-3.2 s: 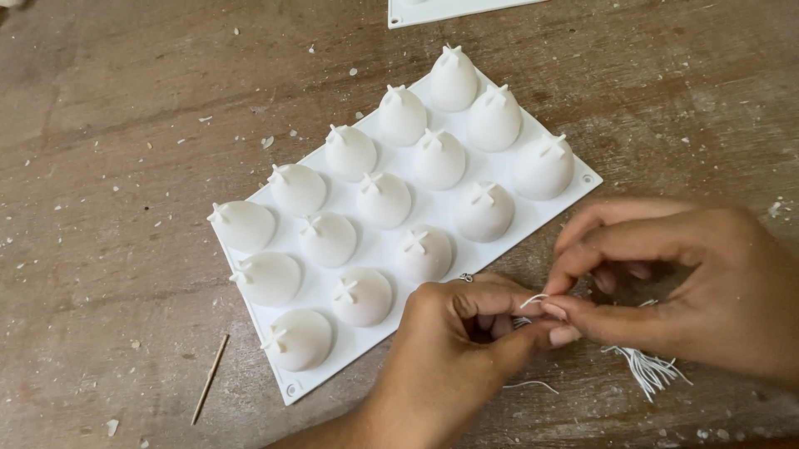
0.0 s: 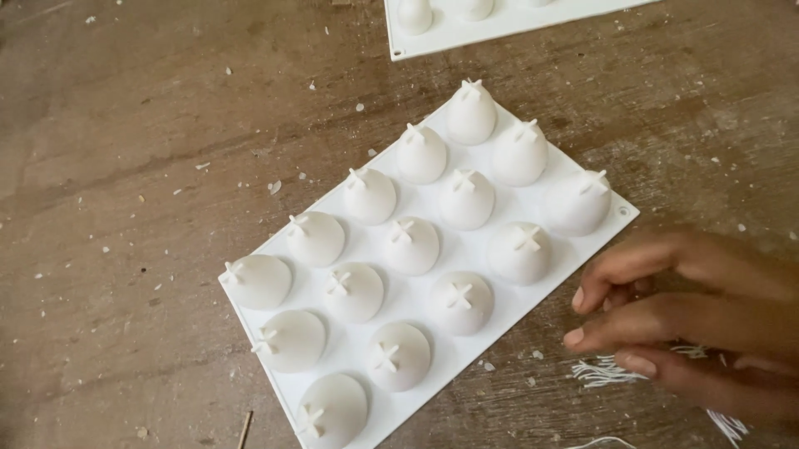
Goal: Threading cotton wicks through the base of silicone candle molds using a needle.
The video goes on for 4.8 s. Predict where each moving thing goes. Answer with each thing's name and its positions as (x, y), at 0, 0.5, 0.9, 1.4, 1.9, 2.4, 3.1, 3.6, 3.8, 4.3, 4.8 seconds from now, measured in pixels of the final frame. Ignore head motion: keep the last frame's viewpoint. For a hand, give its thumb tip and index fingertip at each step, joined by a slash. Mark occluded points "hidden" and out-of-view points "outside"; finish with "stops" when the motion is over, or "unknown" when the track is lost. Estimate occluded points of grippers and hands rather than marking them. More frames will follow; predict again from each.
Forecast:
long metal needle: hidden hidden hidden hidden hidden hidden (638, 360) (599, 324) (618, 333) (607, 328) (636, 387)
single white cotton wick: hidden hidden hidden hidden hidden hidden hidden (639, 318) (637, 349) (635, 347) (668, 313)
wooden toothpick: (243, 434) (243, 434) (262, 403) outside stops
right hand: (620, 353)/(576, 339) (629, 416)/(583, 388) (639, 410)/(595, 379) outside/(581, 399) (649, 420)/(627, 373) (652, 368)/(610, 339) (679, 345)/(662, 345) (678, 332)/(659, 317) (667, 363)/(653, 346) (673, 361)/(668, 347) (684, 298)/(682, 282)

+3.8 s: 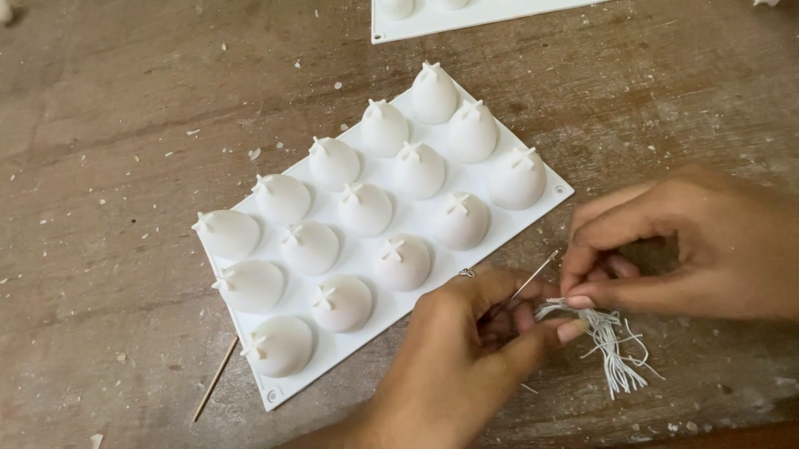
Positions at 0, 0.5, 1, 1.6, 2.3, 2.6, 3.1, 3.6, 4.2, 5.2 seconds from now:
long metal needle: (531, 279) (519, 275) (537, 322) (523, 263) (523, 264) (525, 270) (516, 267) (514, 268) (511, 271) (523, 287)
single white cotton wick: (558, 301) (557, 299) (589, 270) (564, 326) (555, 324) (539, 308) (534, 313) (530, 308) (567, 292) (572, 305)
left hand: (559, 336)/(548, 306) (532, 314)/(536, 308) (525, 375)/(532, 362) (554, 328)/(535, 316) (527, 314)/(517, 314) (528, 310)/(518, 310) (525, 312)/(517, 316) (518, 310)/(511, 322) (526, 293)/(539, 315) (531, 308)/(541, 325)
right hand: (580, 310)/(573, 298) (586, 309)/(584, 298) (602, 256)/(602, 242) (584, 336)/(576, 318) (561, 357)/(537, 311) (551, 331)/(535, 292) (553, 331)/(527, 283) (558, 316)/(543, 295) (567, 272)/(544, 269) (567, 283)/(543, 273)

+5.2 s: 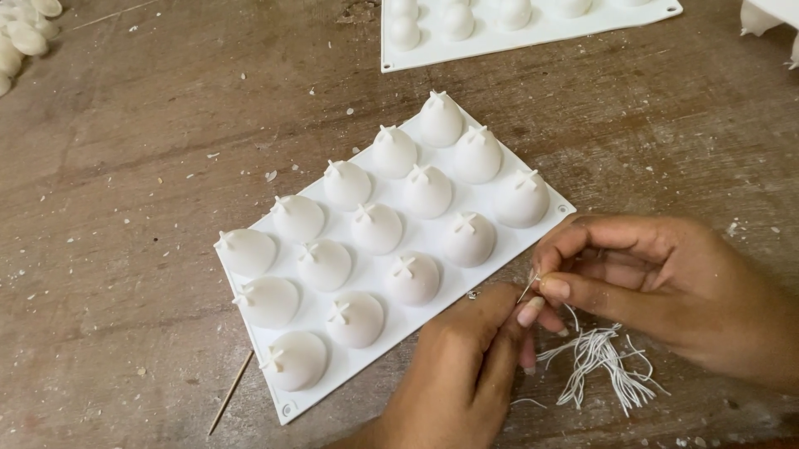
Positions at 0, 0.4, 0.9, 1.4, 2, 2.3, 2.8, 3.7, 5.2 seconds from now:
white silicone mold with pointed domes: (381, 241) (381, 241) (381, 241) (381, 241) (381, 241) (381, 241) (381, 241) (385, 237) (447, 233)
long metal needle: (524, 293) (525, 293) (528, 293) (529, 295) (526, 311) (528, 300) (525, 309) (552, 187) (556, 181)
single white cotton wick: (571, 312) (572, 312) (570, 313) (562, 311) (544, 298) (536, 291) (563, 251) (624, 162) hidden
left hand: (531, 313)/(541, 330) (530, 313)/(544, 329) (519, 326)/(536, 326) (510, 335)/(523, 321) (499, 359)/(512, 329) (500, 351)/(512, 325) (499, 353)/(510, 324) (436, 330)/(434, 244) (288, 187)/(322, 153)
right hand: (565, 290)/(543, 281) (564, 291)/(542, 282) (565, 291)/(543, 280) (565, 298)/(543, 282) (567, 332)/(556, 305) (561, 327)/(568, 286) (553, 320)/(542, 301) (642, 139)/(636, 138) (636, 110)/(643, 96)

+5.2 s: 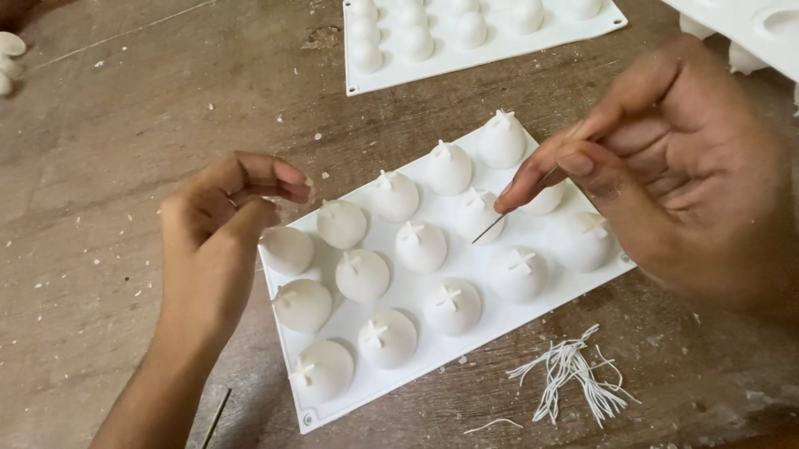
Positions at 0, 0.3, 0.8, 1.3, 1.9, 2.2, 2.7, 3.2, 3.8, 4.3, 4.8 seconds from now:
white silicone mold with pointed domes: (427, 257) (427, 257) (427, 257) (427, 257) (422, 246) (422, 248) (422, 249) (419, 249) (412, 246) (401, 240) (389, 237)
long metal needle: (512, 208) (469, 225) (441, 190) (453, 148) (397, 201) (395, 203) (395, 209) (390, 203) hidden hidden hidden
single white cotton wick: hidden hidden hidden hidden hidden hidden hidden hidden (401, 184) (363, 195) (367, 180)
left hand: (262, 218)/(295, 183) (233, 206)/(267, 168) (255, 188)/(282, 167) (399, 253)/(389, 209) (390, 245)/(396, 210) (390, 245)/(396, 212) (392, 245)/(395, 220) (389, 247)/(396, 223) (388, 232)/(394, 207) (368, 219)/(374, 199) (365, 213)/(369, 193)
right hand: (579, 141)/(584, 128) (529, 155)/(532, 140) (488, 123)/(483, 111) (490, 69)/(487, 57) (433, 161)/(430, 143) (431, 163)/(431, 147) (439, 185)/(442, 167) (402, 180)/(409, 164) (373, 211)/(385, 200) (389, 242)/(372, 179) (451, 304)/(378, 264)

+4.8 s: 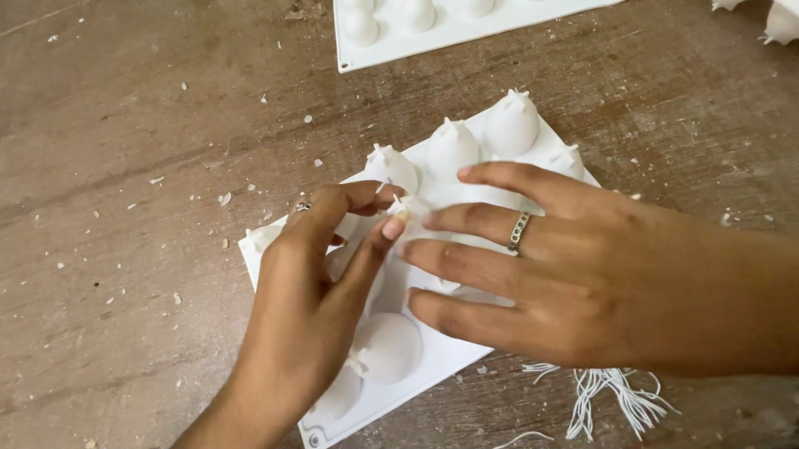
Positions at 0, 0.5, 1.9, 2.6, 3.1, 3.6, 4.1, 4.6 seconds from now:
white silicone mold with pointed domes: (406, 249) (404, 234) (426, 235) (402, 229) (413, 238) (406, 237) (409, 242) (412, 241)
long metal needle: hidden (395, 181) hidden (426, 306) (460, 385) (469, 406) stops
left hand: (389, 233)/(390, 206) (427, 269)/(399, 186) (412, 282)/(379, 244) (380, 248)/(350, 236) (381, 268)/(355, 229) (378, 268)/(363, 237) (394, 271)/(369, 247) (406, 263)/(366, 244)
right hand: (499, 342)/(414, 303) (500, 242)/(480, 172) (458, 324)/(439, 306) (483, 405)/(474, 355) outside/(529, 446) (439, 281)/(431, 279) (428, 260)/(453, 276) (427, 272)/(448, 271)

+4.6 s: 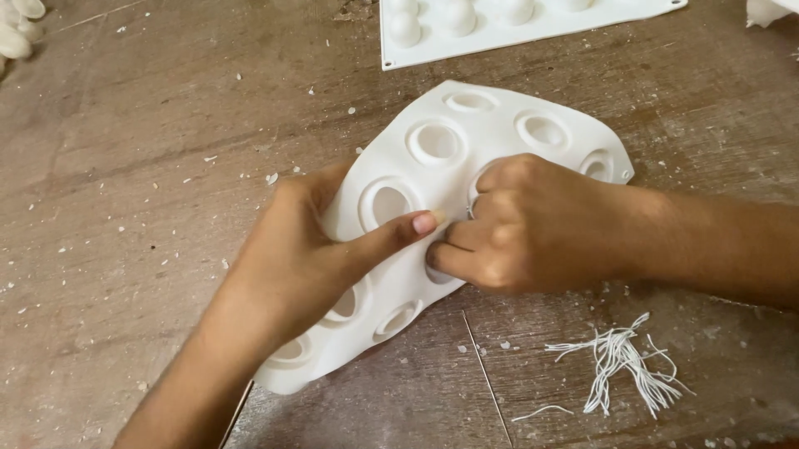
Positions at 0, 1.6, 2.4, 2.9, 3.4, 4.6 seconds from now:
white silicone mold with pointed domes: (437, 215) (474, 209) (450, 229) (449, 226) (451, 220) (431, 221)
long metal needle: (488, 378) (488, 378) (488, 378) (488, 378) hidden (504, 288)
left hand: (432, 233)/(392, 218) (518, 272)/(534, 196) (451, 294)/(497, 227) (460, 309)/(495, 237) (486, 296)/(501, 206) (498, 312)/(518, 292)
right hand: (448, 246)/(468, 247) (594, 322)/(574, 304) (560, 370)/(535, 347) (554, 353)/(539, 331) (566, 328)/(527, 306) (544, 373)/(535, 351)

